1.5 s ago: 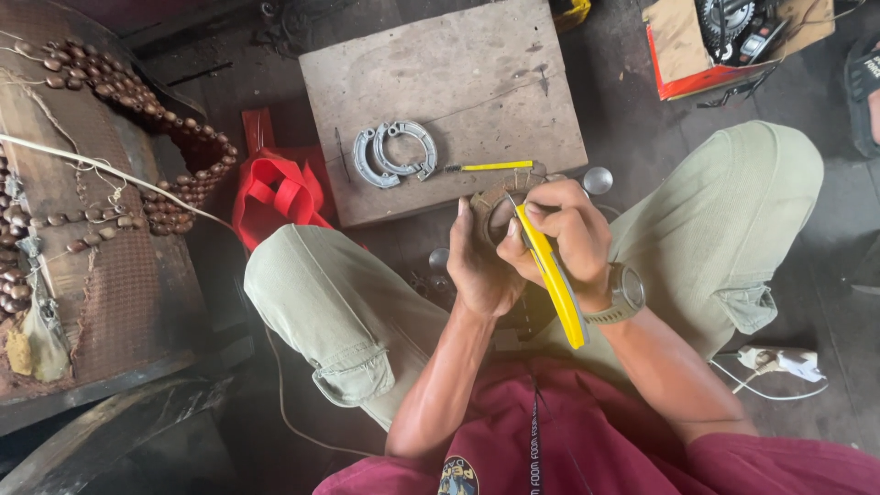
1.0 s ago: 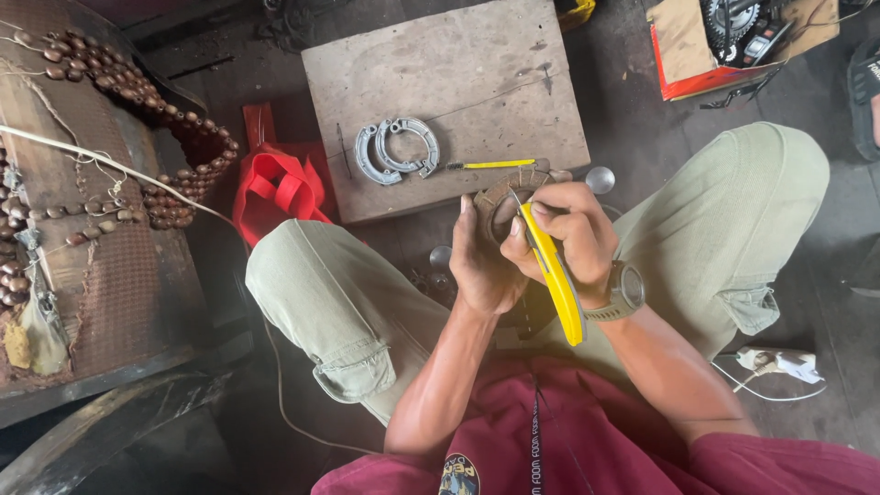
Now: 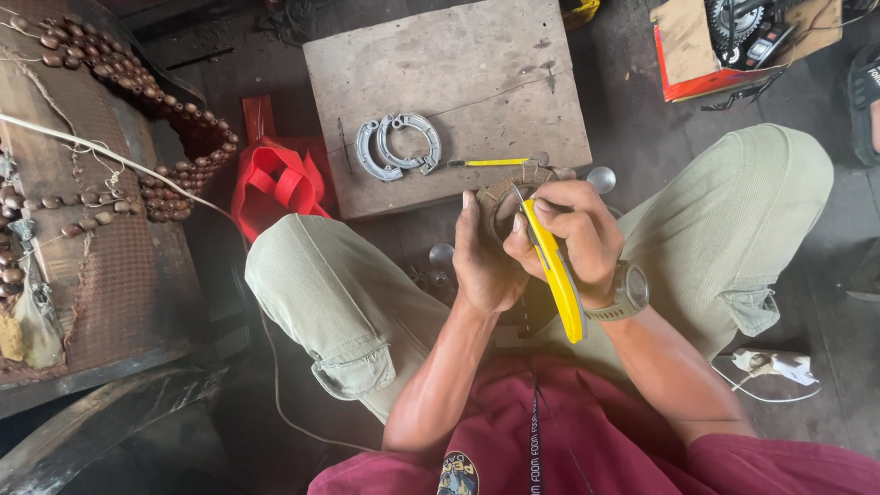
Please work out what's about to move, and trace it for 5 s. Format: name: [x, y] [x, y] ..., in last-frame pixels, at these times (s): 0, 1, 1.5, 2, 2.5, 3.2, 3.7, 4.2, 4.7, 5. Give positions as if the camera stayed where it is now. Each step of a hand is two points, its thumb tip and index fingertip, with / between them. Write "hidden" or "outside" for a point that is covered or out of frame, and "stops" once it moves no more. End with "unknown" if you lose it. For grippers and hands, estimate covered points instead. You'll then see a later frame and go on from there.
large yellow utility knife: [554, 265] [558, 264] [567, 259] [562, 259] [560, 260] [557, 275] [567, 265] [575, 277] stops
right hand: [513, 211]/[536, 211] [521, 204]/[538, 206] [526, 208]/[546, 203] [519, 210]/[543, 204] [519, 211]/[544, 206] [524, 215]/[537, 219] [529, 206]/[548, 212] [529, 212]/[547, 222] [534, 208]/[548, 221] [536, 209]/[549, 221]

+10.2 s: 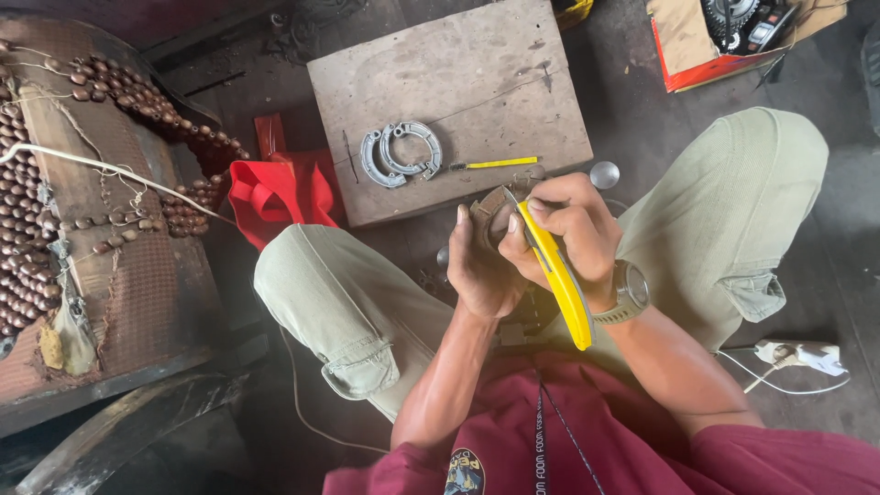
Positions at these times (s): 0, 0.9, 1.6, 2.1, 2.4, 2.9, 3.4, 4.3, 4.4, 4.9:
large yellow utility knife: [557, 269] [572, 273] [569, 274] [569, 269] [562, 269] [564, 274] [561, 275] [576, 276] [573, 270] [575, 267]

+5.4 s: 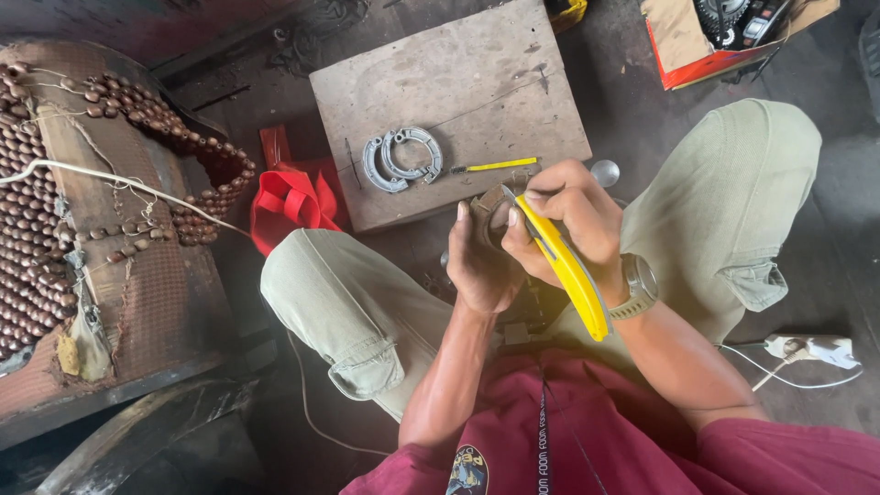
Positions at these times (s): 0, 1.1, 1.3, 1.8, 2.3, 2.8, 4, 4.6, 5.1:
large yellow utility knife: [567, 261] [589, 260] [588, 260] [588, 257] [622, 235] [623, 243] [586, 232] stops
left hand: [454, 213]/[500, 207] [454, 208]/[501, 206] [452, 212]/[500, 211] [452, 206]/[488, 230] [444, 214]/[516, 198] [451, 206]/[516, 189] [449, 203]/[512, 189] [446, 204]/[504, 196] [453, 203]/[510, 200]
right hand: [511, 210]/[531, 214] [516, 213]/[541, 215] [515, 216]/[541, 216] [514, 214]/[541, 212] [552, 195]/[576, 192] [545, 202]/[580, 187] [514, 193]/[538, 180] stops

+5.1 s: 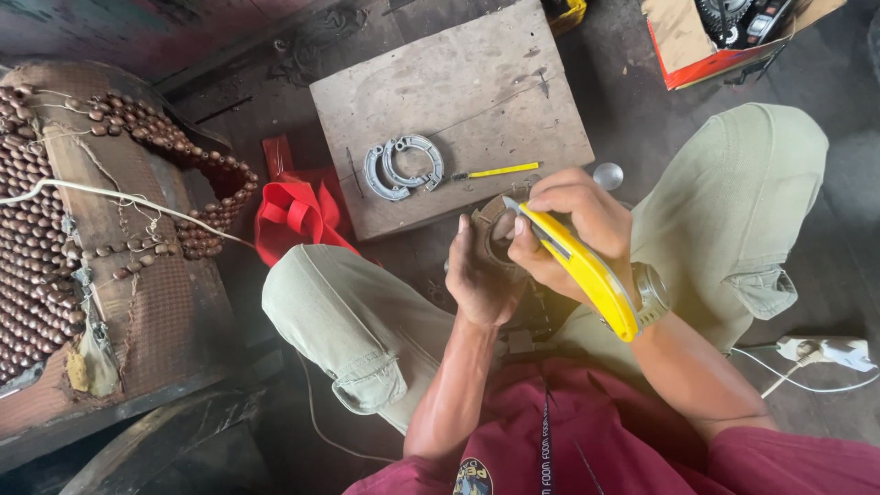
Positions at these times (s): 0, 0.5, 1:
large yellow utility knife: [582, 264] [580, 261] [641, 254]
right hand: [510, 222]/[532, 207] [509, 221]/[531, 208] [568, 215]/[587, 198]

